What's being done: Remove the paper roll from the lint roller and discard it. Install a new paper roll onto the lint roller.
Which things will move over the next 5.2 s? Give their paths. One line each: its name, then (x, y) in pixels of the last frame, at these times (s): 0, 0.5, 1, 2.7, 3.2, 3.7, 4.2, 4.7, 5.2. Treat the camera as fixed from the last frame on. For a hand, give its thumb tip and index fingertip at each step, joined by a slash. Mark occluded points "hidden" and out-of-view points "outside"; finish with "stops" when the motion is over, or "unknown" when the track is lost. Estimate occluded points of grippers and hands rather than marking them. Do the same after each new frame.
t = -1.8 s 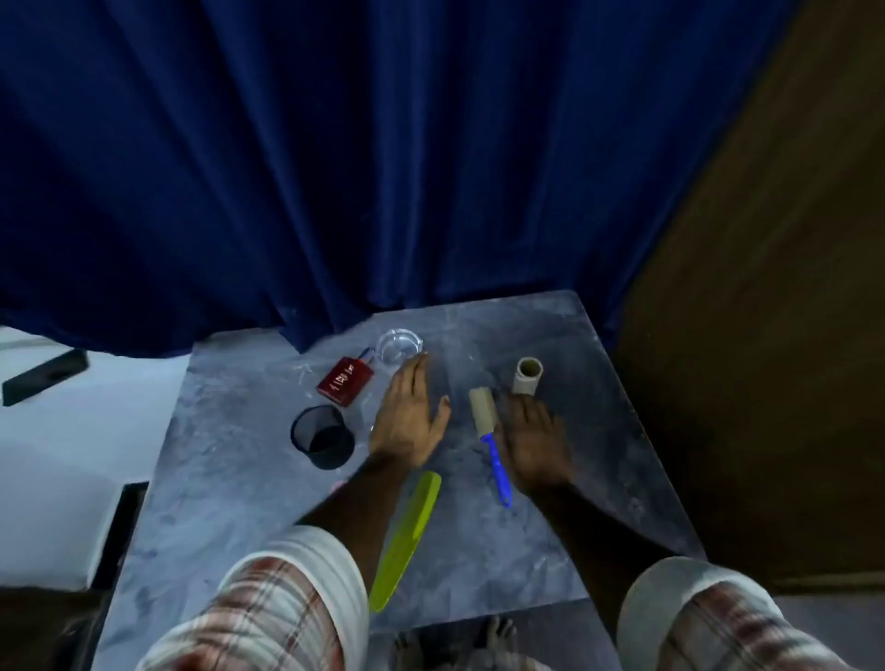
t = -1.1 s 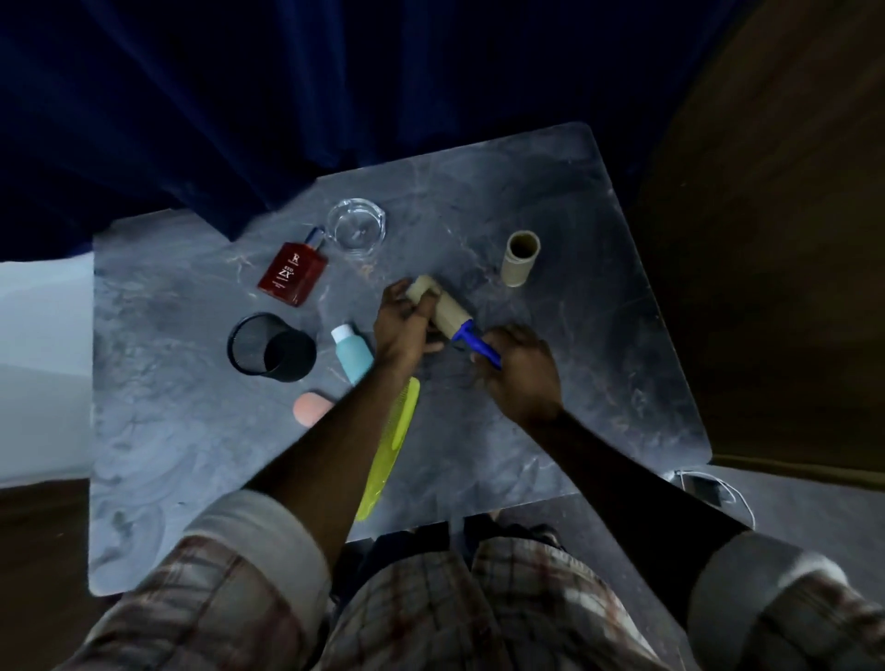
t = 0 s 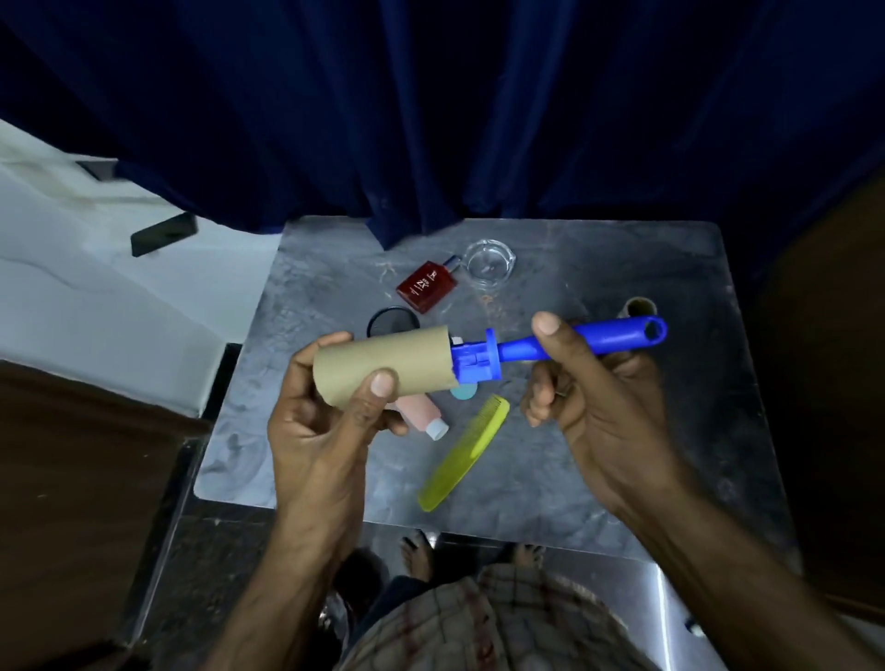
blue lint roller handle: (509, 351) (301, 361) (73, 436) hidden (268, 434) (631, 340) (816, 359) outside (779, 250)
brown cardboard roll: (384, 365) (262, 399) (157, 501) (308, 618) (308, 618) hidden hidden hidden hidden
cream paper lint roll: (637, 310) (637, 310) (637, 310) (637, 310) (637, 310) (637, 310) (636, 317) (600, 298) (559, 286)
left hand: (379, 379)/(352, 339) (142, 417)/(161, 396) outside outside (161, 492)/(181, 472) (463, 306)/(473, 303) (656, 333)/(665, 291) (586, 280)/(585, 281) (531, 267)/(522, 274)
right hand: (541, 322)/(549, 369) (339, 359)/(343, 342) (119, 397)/(170, 425) unknown

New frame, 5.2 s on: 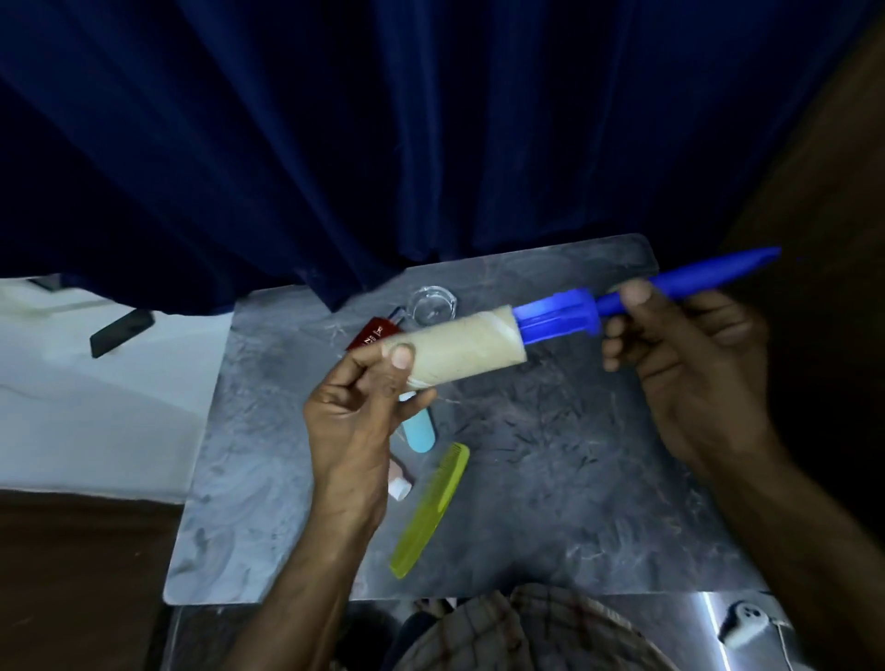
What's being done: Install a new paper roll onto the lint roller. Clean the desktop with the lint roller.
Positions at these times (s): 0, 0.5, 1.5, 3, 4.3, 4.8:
blue lint roller handle: (606, 307) (595, 290) (513, 395) (620, 399) (623, 399) (587, 401)
cream paper lint roll: (456, 347) (518, 306) (485, 369) (620, 363) (624, 363) (583, 366)
left hand: (401, 348)/(406, 349) (557, 557)/(537, 554) (504, 376)/(467, 339) (498, 424)/(468, 345) stops
right hand: (629, 292)/(621, 296) (610, 278)/(609, 287) (526, 419)/(544, 429) (619, 425)/(629, 428) (619, 421)/(636, 425) unknown

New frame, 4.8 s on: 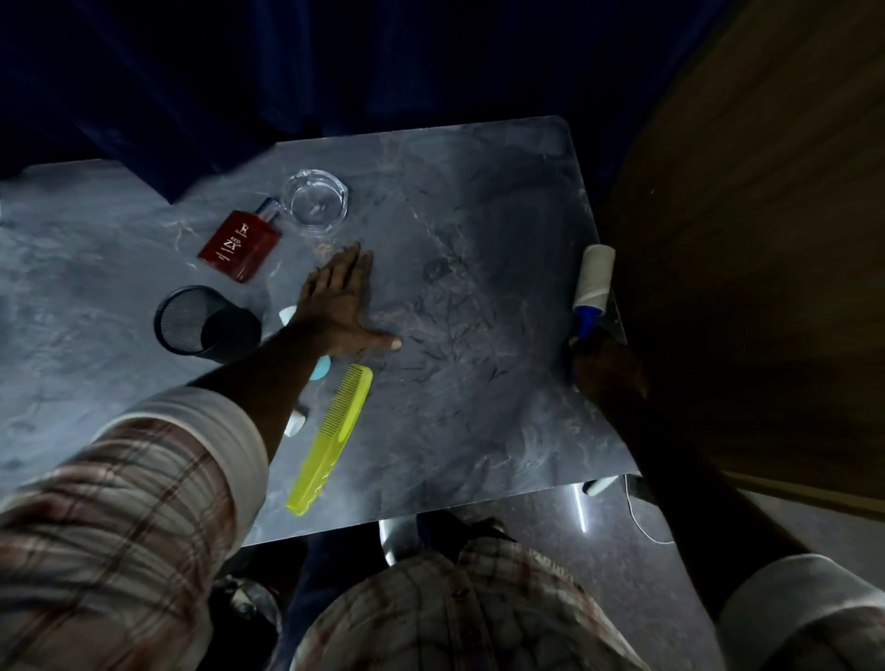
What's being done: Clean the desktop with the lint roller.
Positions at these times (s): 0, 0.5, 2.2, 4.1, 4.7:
blue lint roller handle: (499, 312) (461, 316) (521, 310) (561, 320) (481, 318)
cream paper lint roll: (496, 272) (455, 276) (526, 267) (568, 276) (481, 275)

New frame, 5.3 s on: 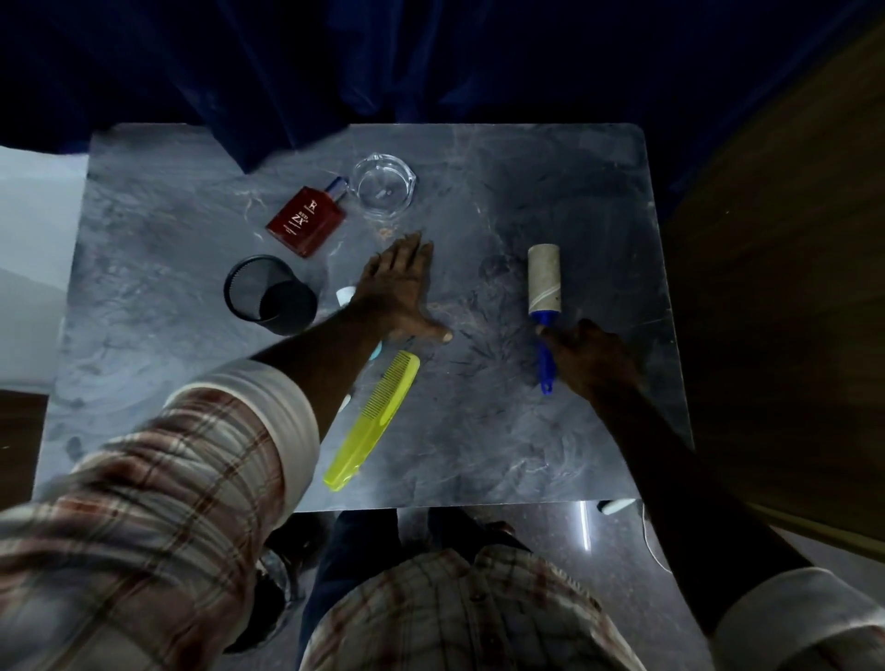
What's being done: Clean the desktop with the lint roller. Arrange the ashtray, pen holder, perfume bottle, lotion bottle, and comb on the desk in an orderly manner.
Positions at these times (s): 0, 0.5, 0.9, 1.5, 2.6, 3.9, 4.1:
clear glass ashtray: (382, 184) (382, 184) (382, 184) (399, 202) (189, 321) (169, 257) (169, 255)
left hand: (452, 336)/(425, 237) (446, 319)/(419, 238) (376, 224)/(374, 217) (381, 236)/(389, 227) (127, 353)/(118, 352) (130, 281)/(130, 280) (127, 306)/(123, 295)
right hand: (536, 325)/(569, 345) (553, 302)/(578, 318) (447, 184)/(459, 190) (423, 205)/(438, 204) (226, 319)/(240, 318) (148, 286)/(157, 270) (158, 330)/(149, 317)

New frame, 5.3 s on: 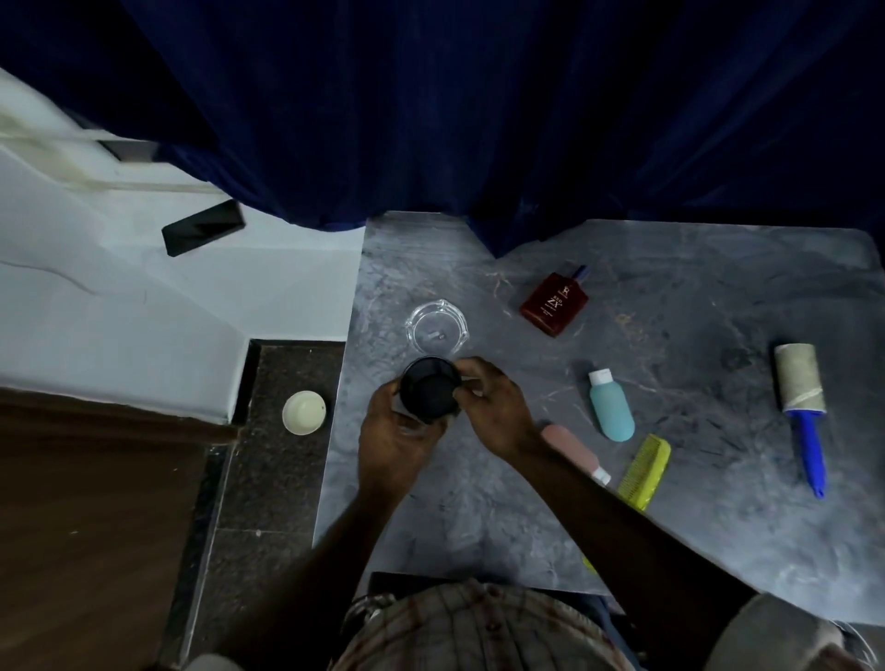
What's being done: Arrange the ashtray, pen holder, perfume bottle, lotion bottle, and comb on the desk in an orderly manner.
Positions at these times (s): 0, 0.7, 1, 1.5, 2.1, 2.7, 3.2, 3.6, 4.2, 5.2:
red perfume bottle: (555, 303) (555, 303) (562, 302) (548, 304) (496, 305) stops
light blue lotion bottle: (611, 407) (611, 407) (611, 407) (611, 407) (611, 407) (611, 407) (611, 407) (593, 410) (554, 414) (507, 340)
left hand: (453, 415)/(406, 378) (453, 374)/(454, 353) (569, 302)/(554, 280) (565, 313)/(544, 310) (501, 343)/(480, 312) (509, 345)/(476, 311) (573, 401)/(561, 373) (583, 400)/(570, 387) (561, 423)/(560, 403) unknown
right hand: (461, 394)/(451, 368) (551, 365)/(548, 345) (588, 324)/(594, 323) (562, 318)/(575, 308) (523, 312)/(521, 291) (517, 320)/(515, 301) (623, 385)/(638, 375) (595, 414)/(603, 396) (576, 414)/(550, 401) (508, 348)/(511, 330)

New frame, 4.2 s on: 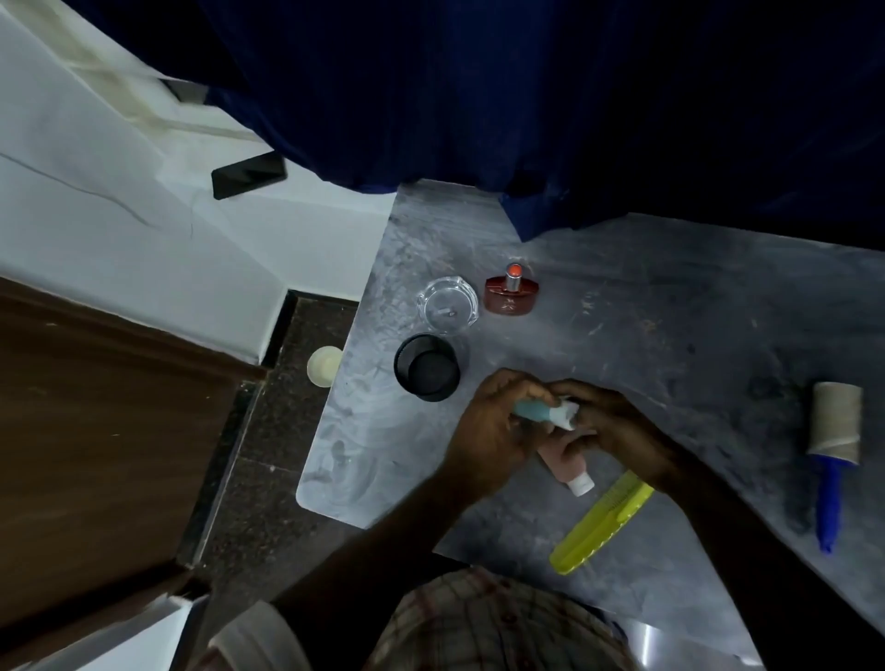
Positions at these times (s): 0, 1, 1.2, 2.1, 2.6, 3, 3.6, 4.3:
light blue lotion bottle: (542, 411) (510, 328) (503, 330) (495, 332) stops
pink lotion bottle: (564, 462) (564, 462) (564, 462) (564, 462) (558, 454) (536, 408) (493, 381) (491, 383)
right hand: (564, 416)/(541, 398) (510, 336)/(517, 319) (505, 342)/(508, 320) (502, 347)/(517, 320) (567, 466)/(585, 448) (538, 427)/(550, 402) (500, 396)/(500, 375) (501, 397)/(502, 376)

